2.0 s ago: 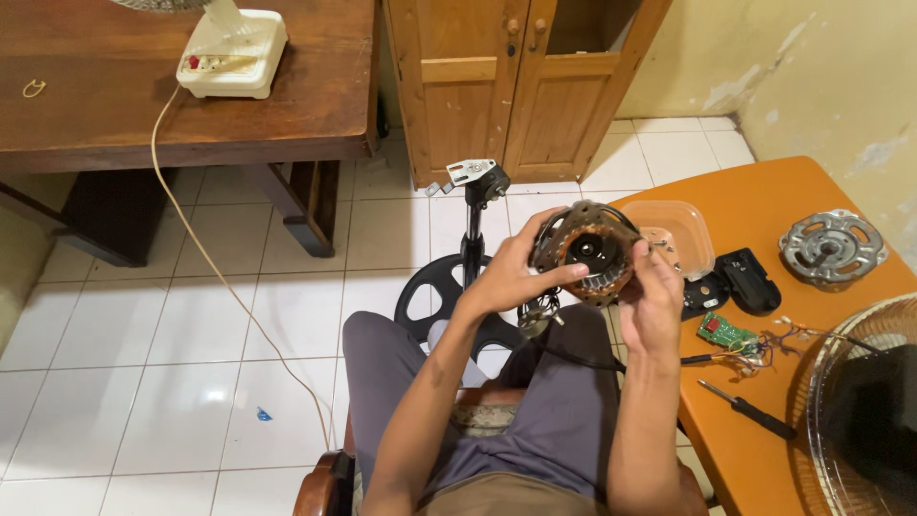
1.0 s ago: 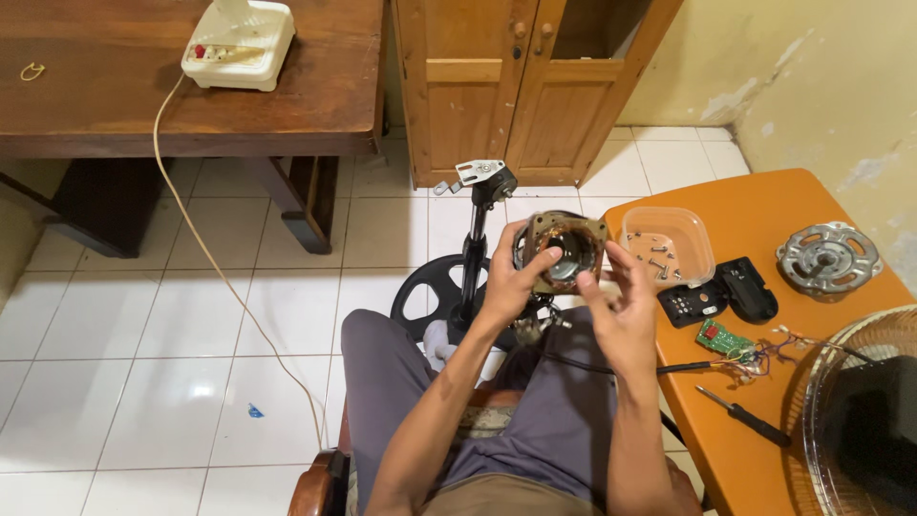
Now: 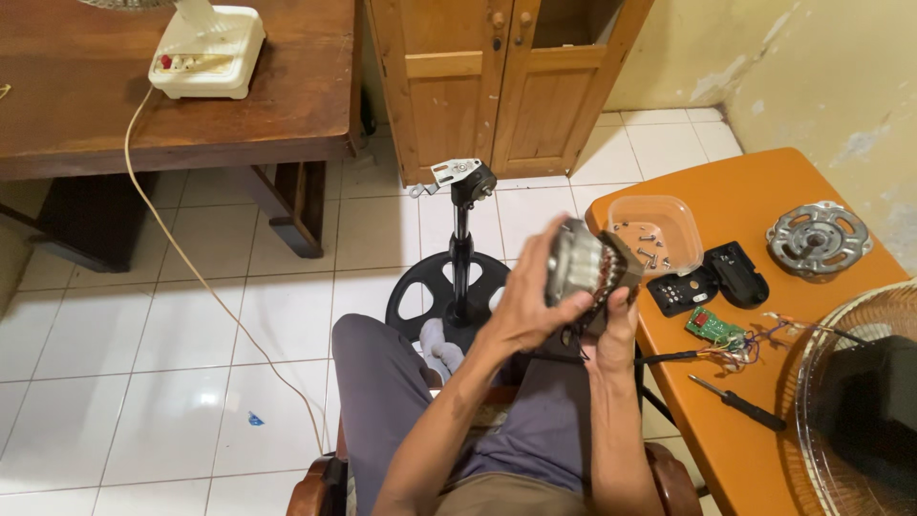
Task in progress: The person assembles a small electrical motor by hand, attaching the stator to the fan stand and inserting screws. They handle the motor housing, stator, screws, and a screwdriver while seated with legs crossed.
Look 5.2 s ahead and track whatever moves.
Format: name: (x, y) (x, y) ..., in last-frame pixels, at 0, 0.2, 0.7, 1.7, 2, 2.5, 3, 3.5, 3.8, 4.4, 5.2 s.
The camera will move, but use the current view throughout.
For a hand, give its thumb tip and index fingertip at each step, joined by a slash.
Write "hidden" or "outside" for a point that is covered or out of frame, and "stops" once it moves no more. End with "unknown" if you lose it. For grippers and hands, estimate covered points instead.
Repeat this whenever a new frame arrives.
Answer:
copper-wound motor stator with wires: (613, 275) (627, 278) (636, 287) (613, 276) (602, 284) (593, 270) (606, 276) (606, 275) (602, 278) (616, 282) (605, 279)
grey metal motor housing: (573, 264) (541, 254) (536, 269) (573, 276) (565, 284) (561, 272) (535, 271) (571, 283) stops
left hand: (588, 294)/(559, 209) (534, 270)/(542, 218) (511, 283)/(547, 233) (586, 321)/(570, 225) (576, 335)/(569, 233) (591, 326)/(562, 219) (555, 302)/(536, 216) (601, 335)/(576, 228) (598, 338)/(574, 235) (605, 336)/(576, 234) (604, 340)/(575, 226)
right hand: (625, 293)/(604, 249) (675, 294)/(615, 251) (698, 316)/(606, 257) (608, 325)/(593, 256) (582, 350)/(591, 251) (570, 331)/(587, 244) (635, 334)/(606, 245) (593, 344)/(591, 246) (574, 324)/(592, 243) (615, 358)/(601, 255) (586, 323)/(596, 248)

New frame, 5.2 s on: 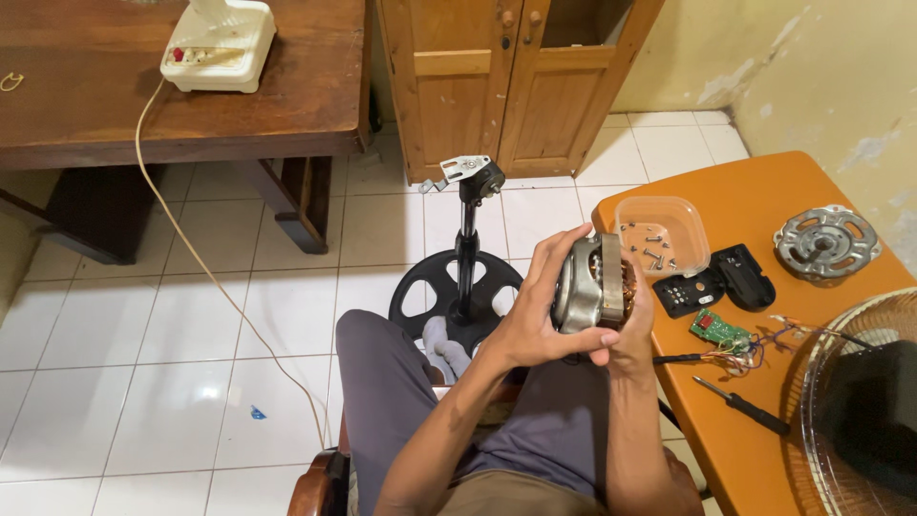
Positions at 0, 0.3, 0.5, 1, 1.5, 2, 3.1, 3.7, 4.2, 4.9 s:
copper-wound motor stator with wires: (613, 278) (606, 278) (604, 278) (556, 278) (521, 271) (461, 306) (445, 259) (490, 235) (494, 246) (541, 264)
grey metal motor housing: (579, 284) (573, 283) (572, 284) (520, 269) (510, 279) (461, 306) (437, 268) (457, 234) (455, 243) (513, 273)
black pedestal fan stand: (466, 254) (466, 254) (466, 254) (466, 254) (466, 254) (466, 254) (456, 301) (421, 286) stops
left hand: (612, 339)/(584, 225) (607, 338)/(579, 225) (605, 338)/(572, 224) (547, 293)/(552, 225) (475, 274)/(540, 226) (409, 305)/(483, 251) (394, 260)/(460, 213) (458, 223)/(484, 204) (461, 243)/(483, 214) (553, 297)/(512, 229)
right hand: (594, 322)/(604, 247) (575, 322)/(604, 247) (587, 327)/(600, 245) (519, 342)/(599, 234) (601, 295)/(584, 240) (495, 194)/(499, 151) (497, 206)/(509, 196) (490, 319)/(532, 260) (536, 312)/(530, 276) (514, 365)/(557, 252)

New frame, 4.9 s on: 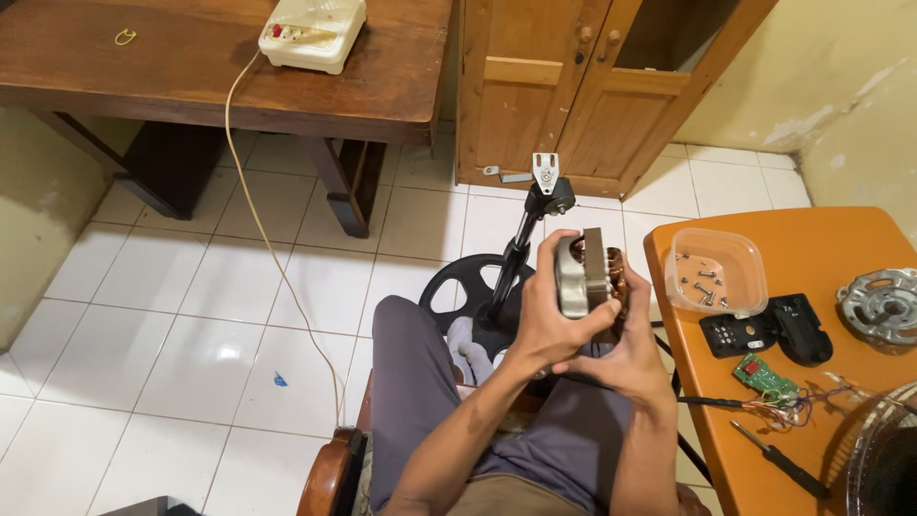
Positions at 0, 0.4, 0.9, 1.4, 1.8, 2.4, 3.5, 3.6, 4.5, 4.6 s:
copper-wound motor stator with wires: (600, 272) (642, 277) (663, 278) (651, 278) (640, 278) (630, 273) (641, 261) (643, 261) (684, 258) (695, 258)
grey metal motor housing: (570, 277) (613, 284) (632, 290) (620, 293) (611, 293) (624, 299) (655, 284) (657, 283) (686, 289) (691, 288)
left hand: (612, 305)/(576, 233) (634, 333)/(601, 221) (605, 283)/(605, 236) (605, 280)/(613, 279) (602, 272)/(611, 273) (637, 294)/(619, 270) (592, 331)/(591, 306) (594, 329)/(589, 307) (588, 313)/(600, 285) (593, 311)/(606, 287)
right hand: (557, 368)/(617, 263) (598, 335)/(645, 268) (604, 343)/(627, 276) (617, 349)/(627, 277) (621, 347)/(619, 289) (637, 309)/(631, 290) (699, 299)/(658, 274) (698, 303)/(659, 276) (708, 327)/(681, 288) (724, 324)/(684, 286)

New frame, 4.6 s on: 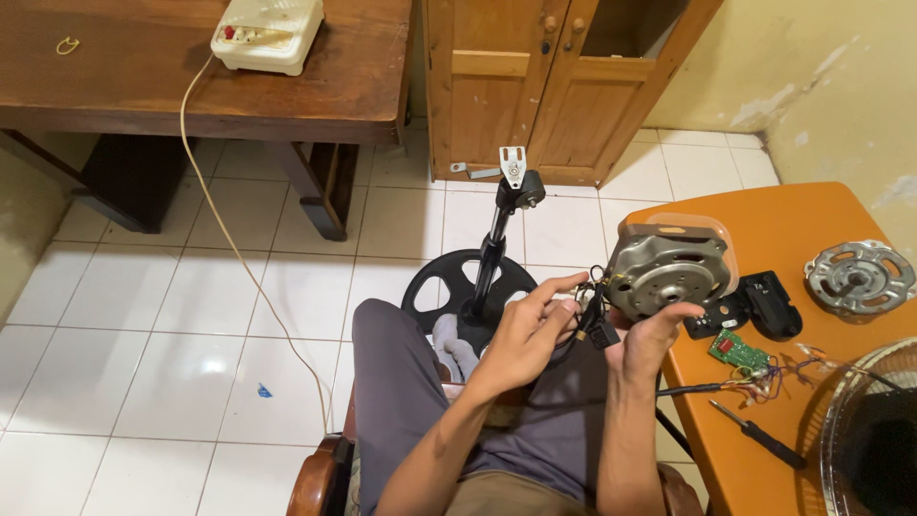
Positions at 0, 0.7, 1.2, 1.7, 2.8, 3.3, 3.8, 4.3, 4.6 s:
copper-wound motor stator with wires: (671, 244) (634, 237) (602, 234) (581, 222) (522, 135) (538, 112) stops
grey metal motor housing: (668, 274) (637, 268) (606, 261) (582, 253) (531, 168) (542, 148) stops
left hand: (571, 304)/(583, 279) (624, 301)/(589, 240) (608, 286)/(595, 245) (584, 276)/(571, 229) (535, 193)/(513, 140) (539, 172)/(517, 111) (531, 181)/(518, 109) (522, 186)/(502, 105) (524, 185)/(508, 108)
right hand: (701, 308)/(661, 272) (663, 307)/(639, 264) (653, 288)/(621, 253) (605, 305)/(609, 259) (563, 203)/(580, 159) (561, 181)/(576, 160) (553, 183)/(576, 164) stops

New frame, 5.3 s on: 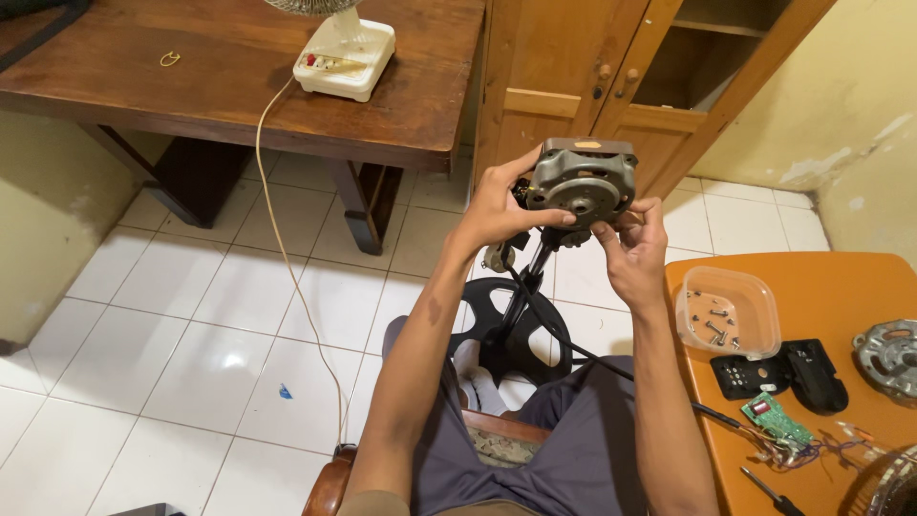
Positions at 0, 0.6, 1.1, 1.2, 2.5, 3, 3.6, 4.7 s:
copper-wound motor stator with wires: (586, 152) (592, 155) (591, 153) (591, 152) (595, 157) (600, 160) stops
right hand: (594, 221)/(618, 210) (599, 226)/(623, 214) (597, 224)/(621, 210) (596, 224)/(619, 210) (581, 220)/(620, 167) (586, 224)/(624, 174) stops

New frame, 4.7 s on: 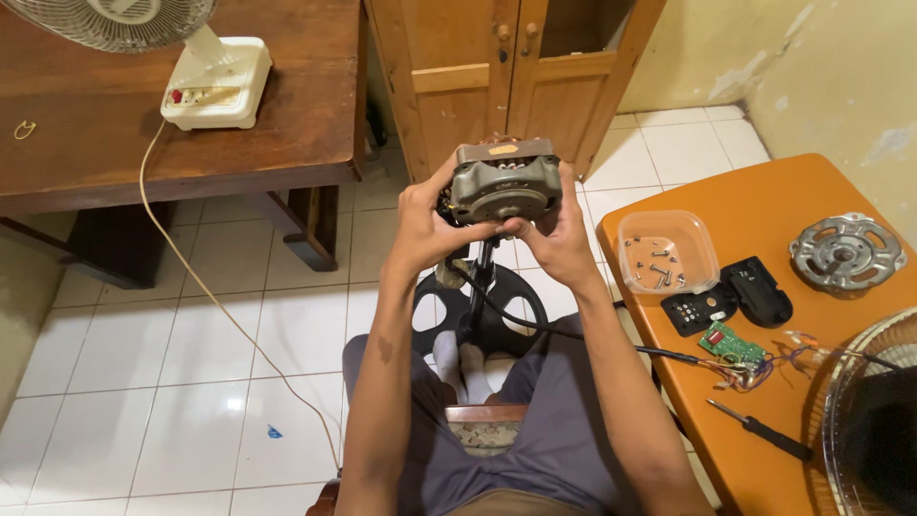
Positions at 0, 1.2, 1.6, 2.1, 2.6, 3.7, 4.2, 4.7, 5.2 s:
small metal screw: hidden hidden hidden hidden hidden hidden (610, 225) (605, 219) (515, 232)
right hand: (504, 223)/(532, 160) (522, 223)/(534, 180) (530, 219)/(540, 183) (534, 222)/(544, 188) (660, 214)/(663, 194) (645, 262)/(640, 254) (610, 231)/(608, 223) (607, 226)/(608, 216) (521, 242)/(520, 231)

